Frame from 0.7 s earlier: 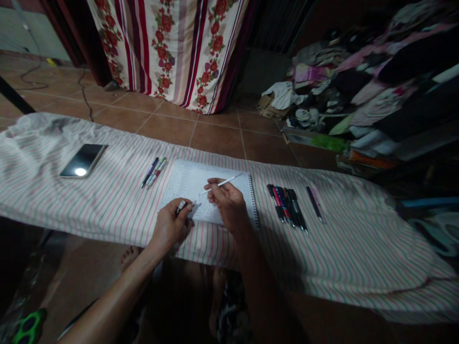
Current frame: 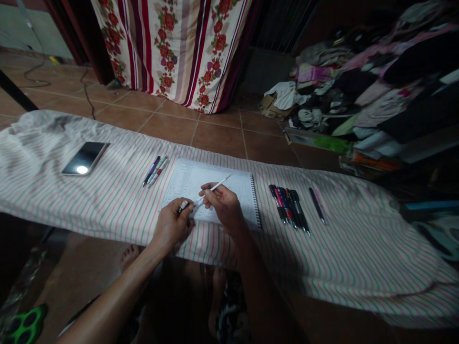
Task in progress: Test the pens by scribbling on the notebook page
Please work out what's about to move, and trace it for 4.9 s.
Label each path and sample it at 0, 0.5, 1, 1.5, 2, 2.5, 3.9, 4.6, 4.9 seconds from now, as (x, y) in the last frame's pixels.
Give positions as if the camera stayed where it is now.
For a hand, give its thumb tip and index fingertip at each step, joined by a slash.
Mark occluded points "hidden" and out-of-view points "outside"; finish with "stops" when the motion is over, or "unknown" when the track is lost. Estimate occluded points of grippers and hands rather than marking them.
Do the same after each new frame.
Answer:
right hand: (205, 190)/(203, 189) (204, 191)/(202, 189) (205, 190)/(203, 189) (205, 189)/(203, 189) (203, 189)/(202, 188) (200, 191)/(199, 192) (200, 189)/(198, 194) (199, 195)/(197, 195) (198, 195)/(196, 197)

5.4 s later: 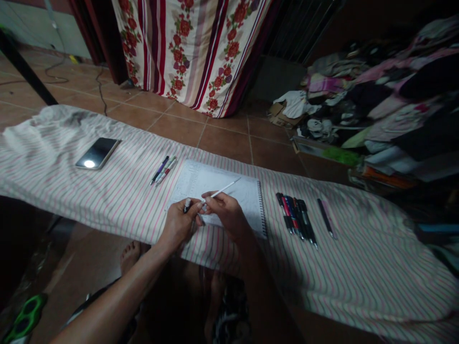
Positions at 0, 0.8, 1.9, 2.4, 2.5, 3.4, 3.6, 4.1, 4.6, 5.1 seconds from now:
thin white pen refill: (222, 191) (222, 191) (225, 195) (227, 195) (226, 195) (226, 189) (236, 188) (234, 188) (227, 191) (225, 190)
white and black pen barrel: (186, 206) (186, 207) (187, 208) (188, 207) (188, 207) (190, 205) (193, 203) (201, 209) stops
left hand: (205, 203)/(205, 212) (203, 204)/(203, 213) (204, 204)/(204, 215) (205, 205)/(205, 215) (205, 204)/(204, 215) (206, 202)/(207, 206) (201, 208)/(205, 196) (207, 212)/(211, 209) (207, 212)/(213, 207) (207, 208)/(211, 212)
right hand: (206, 198)/(204, 197) (205, 202)/(206, 199) (206, 203)/(205, 203) (206, 204)/(204, 204) (206, 204)/(204, 206) (208, 200)/(205, 201) (218, 195)/(216, 197) (217, 197)/(215, 199) (213, 200)/(209, 202) (210, 201)/(208, 204)

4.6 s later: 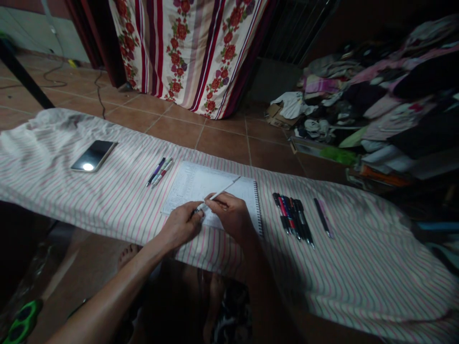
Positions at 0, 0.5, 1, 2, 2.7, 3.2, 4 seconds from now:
thin white pen refill: (222, 191) (220, 190) (222, 188) (225, 194) (232, 188) (215, 196) (210, 198)
white and black pen barrel: (197, 209) (198, 210) (197, 207) (196, 211) (195, 210) (177, 210) (182, 205)
right hand: (208, 201)/(204, 203) (205, 201)/(203, 204) (204, 198)/(202, 202) (205, 203)/(208, 202) (211, 196)/(213, 195) (215, 186)/(207, 189) (208, 191)/(201, 193)

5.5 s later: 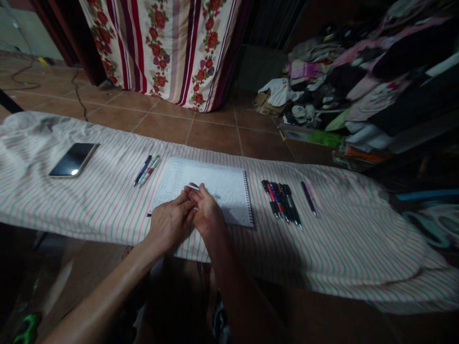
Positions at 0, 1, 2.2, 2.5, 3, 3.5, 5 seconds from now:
thin white pen refill: (202, 191) (202, 193) (198, 197) (200, 196) (204, 195) (204, 194) (207, 181)
white and black pen barrel: (169, 207) (166, 210) (154, 206) (155, 208) (160, 207) (159, 206) (165, 207)
left hand: (193, 211)/(195, 206) (192, 208)/(192, 204) (179, 202)/(177, 201) (180, 201)/(178, 201) (184, 200)/(184, 199) (185, 199)/(183, 200) (186, 198)/(188, 198)
right hand: (200, 185)/(193, 186) (198, 183)/(190, 186) (181, 195)/(185, 190) (183, 193)/(187, 189) (186, 192)/(190, 188) (188, 190)/(190, 186) (194, 185)/(197, 185)

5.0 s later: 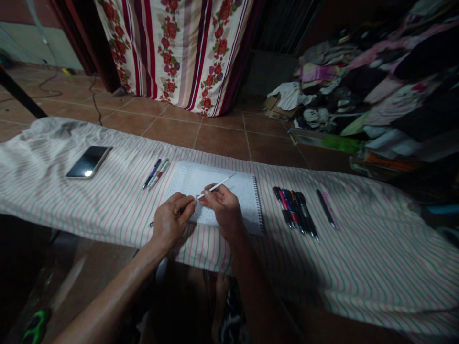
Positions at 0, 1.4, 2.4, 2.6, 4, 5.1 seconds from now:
right hand: (203, 190)/(206, 190) (204, 193)/(206, 192) (204, 194)/(206, 193) (204, 194)/(206, 192) (207, 194)/(207, 194) (221, 181)/(217, 181)

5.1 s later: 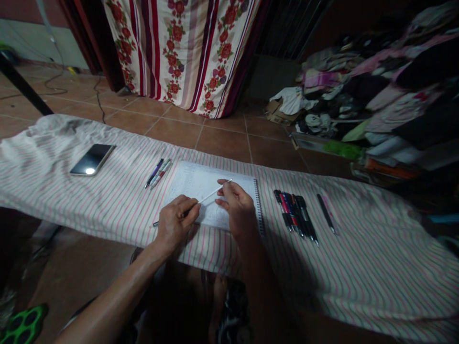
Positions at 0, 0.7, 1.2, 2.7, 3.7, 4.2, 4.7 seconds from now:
white and black pen barrel: (176, 214) (177, 208) (177, 209) (180, 206) (177, 201) (169, 199) (151, 189)
left hand: (198, 206)/(200, 209) (193, 200)/(196, 200) (195, 201)/(199, 201) (196, 201)/(197, 196) (190, 197)/(188, 193) (184, 192)/(183, 189) (166, 180)/(166, 177)
right hand: (224, 182)/(219, 182) (197, 192)/(188, 192) (197, 198)/(193, 197) (202, 195)/(203, 182) (227, 206)/(229, 207) (223, 207)/(225, 207) (223, 207)/(224, 206)

